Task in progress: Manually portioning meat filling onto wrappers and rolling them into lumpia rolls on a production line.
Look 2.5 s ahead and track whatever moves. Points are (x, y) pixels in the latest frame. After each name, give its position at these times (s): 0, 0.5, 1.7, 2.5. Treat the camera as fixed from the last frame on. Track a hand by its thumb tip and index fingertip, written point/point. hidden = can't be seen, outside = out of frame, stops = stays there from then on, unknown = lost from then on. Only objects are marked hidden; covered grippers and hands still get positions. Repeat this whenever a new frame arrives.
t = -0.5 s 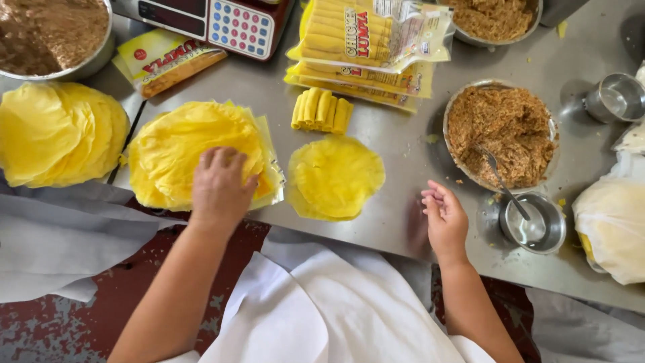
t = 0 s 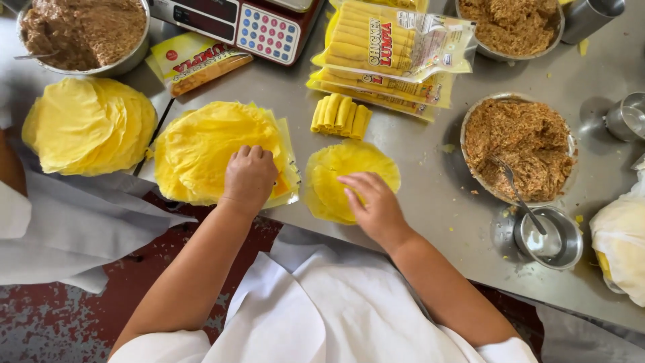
left hand: (269, 166)/(266, 162) (250, 153)/(242, 154) (239, 177)/(231, 182) (194, 185)/(174, 173)
right hand: (347, 192)/(338, 180) (260, 206)/(256, 170) (261, 185)/(269, 142) (255, 210)/(250, 156)

